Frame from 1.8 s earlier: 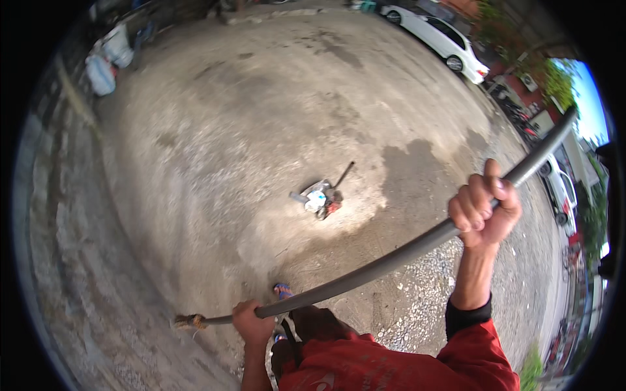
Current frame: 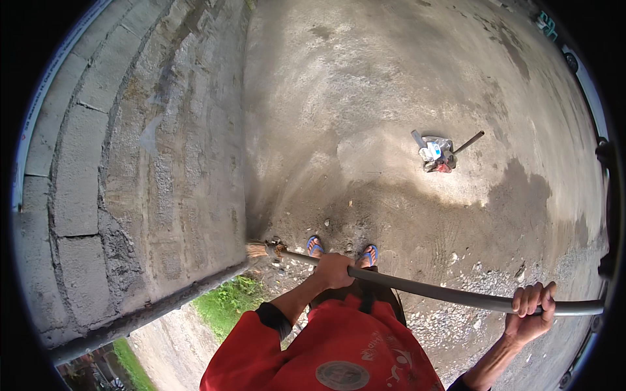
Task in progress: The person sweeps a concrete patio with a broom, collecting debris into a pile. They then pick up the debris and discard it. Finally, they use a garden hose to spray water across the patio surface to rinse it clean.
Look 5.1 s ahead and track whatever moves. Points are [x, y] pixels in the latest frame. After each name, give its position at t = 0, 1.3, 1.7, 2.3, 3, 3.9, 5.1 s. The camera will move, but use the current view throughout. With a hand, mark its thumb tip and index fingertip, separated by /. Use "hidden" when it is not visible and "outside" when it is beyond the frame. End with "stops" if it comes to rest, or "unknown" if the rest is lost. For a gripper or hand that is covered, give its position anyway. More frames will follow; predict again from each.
long-handled straw broom: [377, 279] [427, 319] [444, 307] [435, 310] [407, 299] [514, 278] hidden
left hand: [350, 278]/[347, 275] [394, 315]/[394, 311] [432, 303]/[431, 300] [434, 339]/[434, 337] [397, 277]/[398, 276] [487, 262]/[486, 254] [469, 158]/[456, 146]

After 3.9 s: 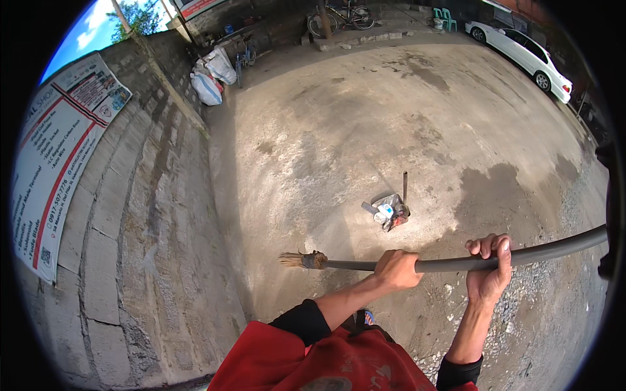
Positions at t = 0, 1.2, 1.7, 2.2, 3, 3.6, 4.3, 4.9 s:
long-handled straw broom: [430, 266] hidden hidden [522, 119] [512, 54] [504, 51] [487, 30] [477, 24]
long-handled metal dustpan: [391, 212] [396, 200] [401, 193] [413, 152] [439, 92] [449, 73] [446, 56] [440, 43]
pile of paper and plastic trash: [385, 212] [388, 200] [398, 193] [406, 150] [436, 91] [448, 73] [444, 56] [440, 44]
left hand: [415, 269]/[413, 264] [408, 197]/[396, 193] [404, 171]/[401, 172] [421, 133]/[419, 132] [442, 76]/[442, 77] [452, 61]/[451, 60] [445, 44]/[445, 44] [439, 33]/[438, 33]

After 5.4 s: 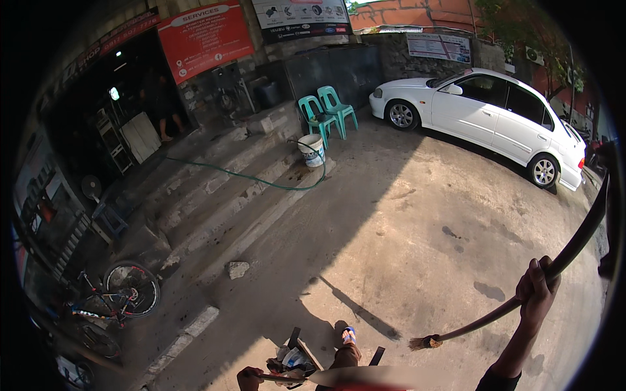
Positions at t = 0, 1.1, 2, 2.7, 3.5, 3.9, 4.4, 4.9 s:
long-handled straw broom: [499, 313] [388, 98] [362, 77] [337, 75] [323, 72] [327, 67] hidden hidden
long-handled metal dustpan: [295, 363] [305, 160] [303, 86] [288, 68] [276, 74] [272, 81] [268, 94] [265, 90]
pile of paper and plastic trash: [292, 359] [306, 143] [302, 84] [281, 74] [271, 78] [271, 78] hidden hidden
left hand: [256, 370]/[260, 374] [274, 135]/[272, 136] [279, 65]/[277, 65] [267, 47]/[265, 47] [257, 51]/[256, 51] [262, 65]/[259, 66] [262, 76]/[259, 75] [262, 73]/[261, 74]
right hand: [536, 260]/[540, 277] [394, 82]/[396, 85] [364, 67]/[366, 68] [339, 69]/[340, 69] [326, 68]/[325, 69] [326, 69]/[325, 69] unknown

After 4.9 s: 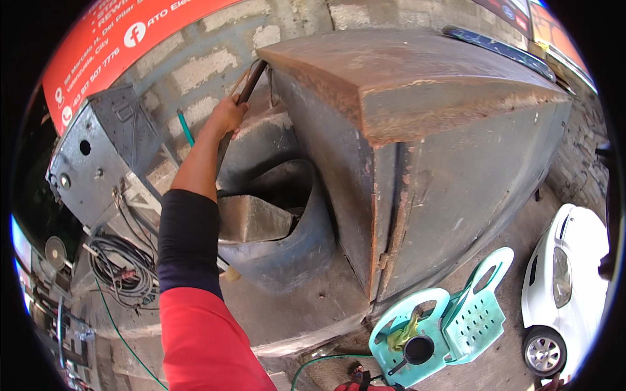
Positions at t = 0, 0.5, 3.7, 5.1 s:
long-handled straw broom: hidden hidden [343, 321] outside
long-handled metal dustpan: [249, 219] [263, 209] [236, 305] [236, 305]
green garden hose with spray nozzle: [323, 359] [323, 359] outside hidden
left hand: [249, 105]/[248, 107] [222, 97]/[204, 88] outside unknown
right hand: [558, 377]/outside [558, 351]/[553, 363] [253, 269]/[260, 274] outside

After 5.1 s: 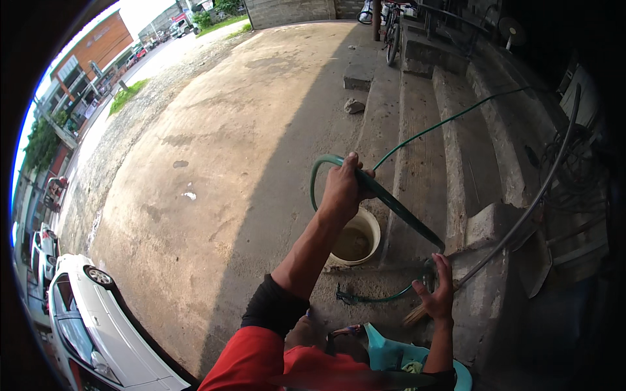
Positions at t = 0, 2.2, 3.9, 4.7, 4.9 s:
green garden hose with spray nozzle: [362, 176] [214, 188] [206, 101] [221, 88] [221, 92]
left hand: [351, 155]/[363, 166] [210, 176]/[217, 185] [208, 116]/[205, 116] [218, 80]/[221, 86] [218, 93]/[222, 97]
right hand: [422, 278]/[440, 256] [493, 237]/[485, 242] [209, 95]/[206, 102] [214, 129]/[215, 127] [229, 99]/[233, 101]

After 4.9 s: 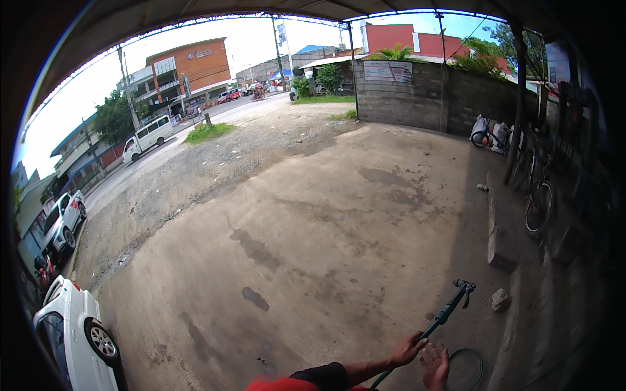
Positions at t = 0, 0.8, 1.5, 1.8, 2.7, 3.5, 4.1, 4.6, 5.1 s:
green garden hose with spray nozzle: [428, 330] [428, 352] [424, 377] [429, 370] [428, 350] [435, 306] [435, 273] [452, 266] [459, 268]
left hand: [427, 339]/[424, 336] [404, 367]/[407, 359] [427, 304]/[428, 309] [463, 319]/[467, 331] [465, 306]/[460, 318] [460, 261]/[465, 274] [456, 232]/[456, 245] [464, 228]/[466, 237] [465, 233]/[470, 241]
right hand: [441, 352]/[436, 346] [466, 325]/[460, 327] [446, 357]/[444, 362] [448, 350]/[448, 354] [437, 333]/[437, 338] [444, 291]/[445, 294] [441, 263]/[443, 265] [455, 254]/[455, 253] [460, 256]/[460, 256]

